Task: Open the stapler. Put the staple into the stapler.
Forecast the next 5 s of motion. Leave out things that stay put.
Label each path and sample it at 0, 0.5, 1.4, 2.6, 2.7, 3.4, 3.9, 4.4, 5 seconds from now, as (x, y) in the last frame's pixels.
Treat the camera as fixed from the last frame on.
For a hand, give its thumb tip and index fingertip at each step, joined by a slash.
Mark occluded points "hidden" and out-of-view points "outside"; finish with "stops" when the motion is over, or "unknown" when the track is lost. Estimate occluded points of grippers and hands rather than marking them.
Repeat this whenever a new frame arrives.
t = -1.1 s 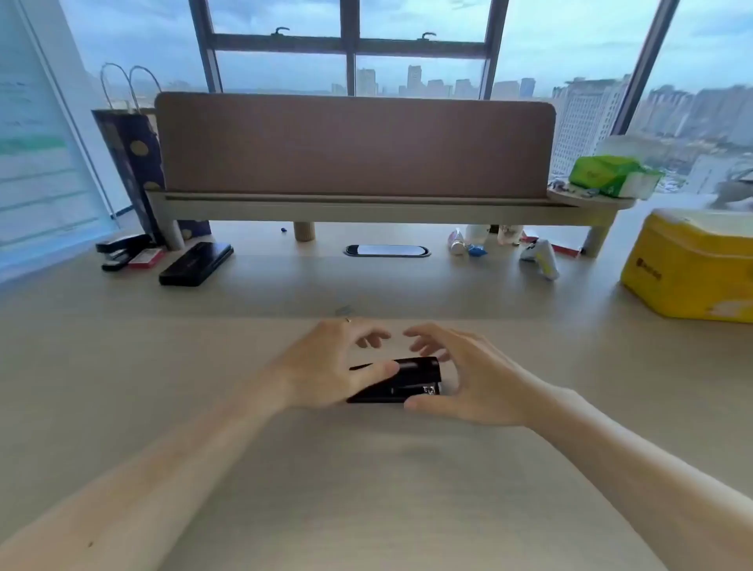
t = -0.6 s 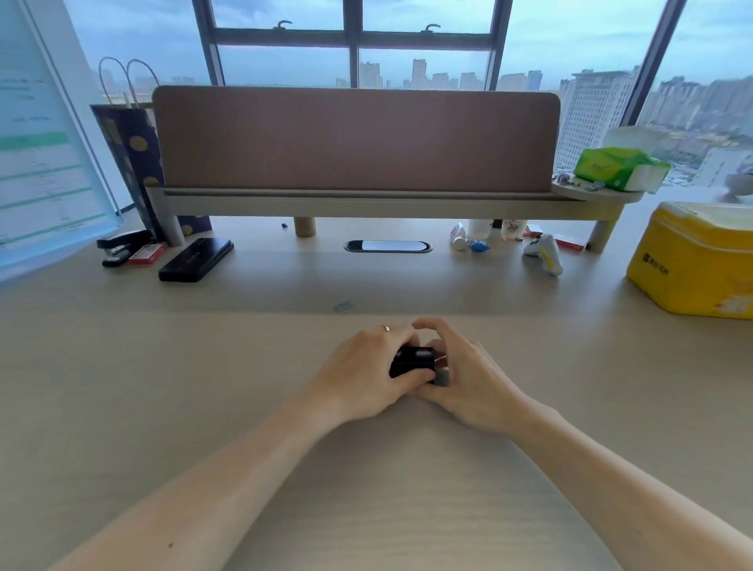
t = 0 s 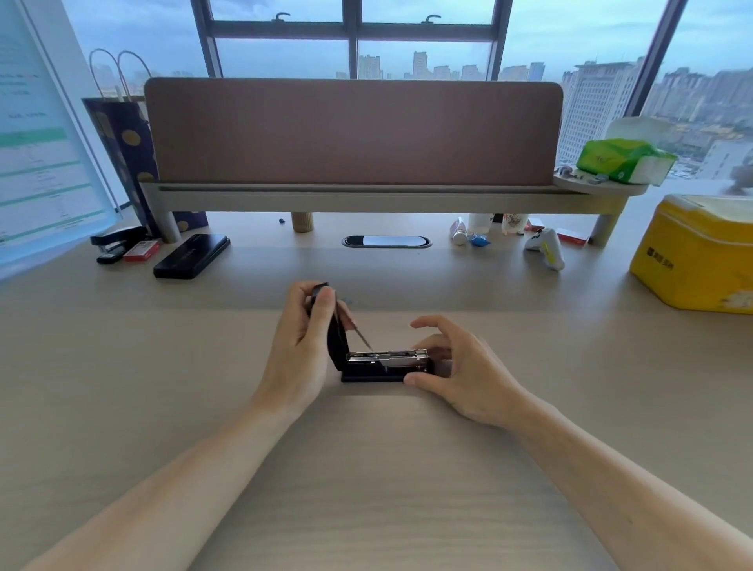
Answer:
small strip of silver staples: (339, 303) (339, 303) (339, 303) (379, 305) (391, 314) (387, 320) (401, 328) (410, 353) (403, 355)
left hand: (326, 291)/(335, 303) (279, 310)/(294, 318) (340, 370)/(343, 358) (367, 306)/(369, 297) (379, 318)/(383, 308) (392, 310)/(392, 317) (396, 331)/(394, 329) (397, 349)/(404, 351) (389, 356)/(385, 354)
right hand: (406, 379)/(411, 329) (407, 379)/(410, 332) (408, 379)/(411, 335) (423, 314)/(414, 320) (415, 300)/(409, 311) (397, 315)/(398, 319) (407, 330)/(413, 327) (427, 367)/(426, 362) (427, 364)/(427, 362)

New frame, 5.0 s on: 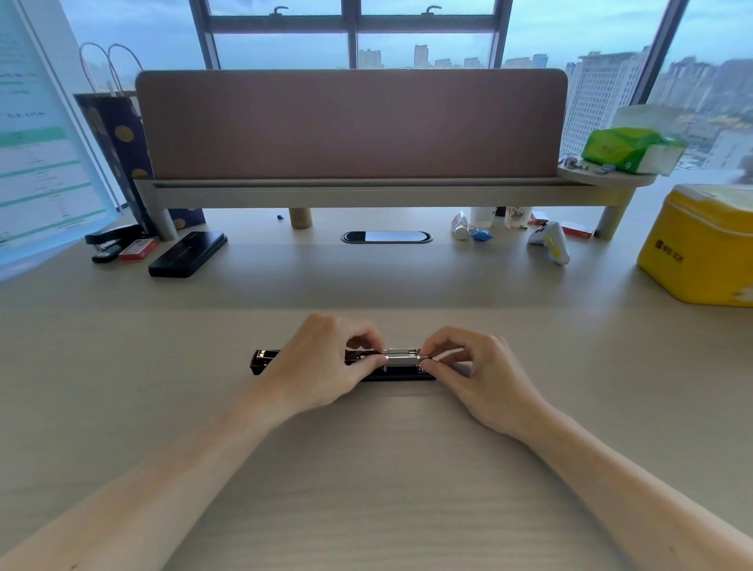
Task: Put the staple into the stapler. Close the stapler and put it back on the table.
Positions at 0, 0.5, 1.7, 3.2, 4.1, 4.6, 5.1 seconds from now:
black stapler: (391, 366) (389, 364) (385, 357) (412, 359) (387, 354) (337, 255) (343, 242)
left hand: (387, 356)/(383, 353) (379, 367)/(374, 343) (397, 356)/(399, 330) (418, 309)/(400, 350) (373, 366)/(358, 344) (329, 267)/(317, 258) (335, 252)/(326, 244)
right hand: (427, 363)/(427, 361) (426, 366)/(433, 351) (426, 366)/(422, 347) (419, 377)/(427, 318) (407, 394)/(420, 329) (390, 344)/(398, 294) (384, 333)/(392, 286)

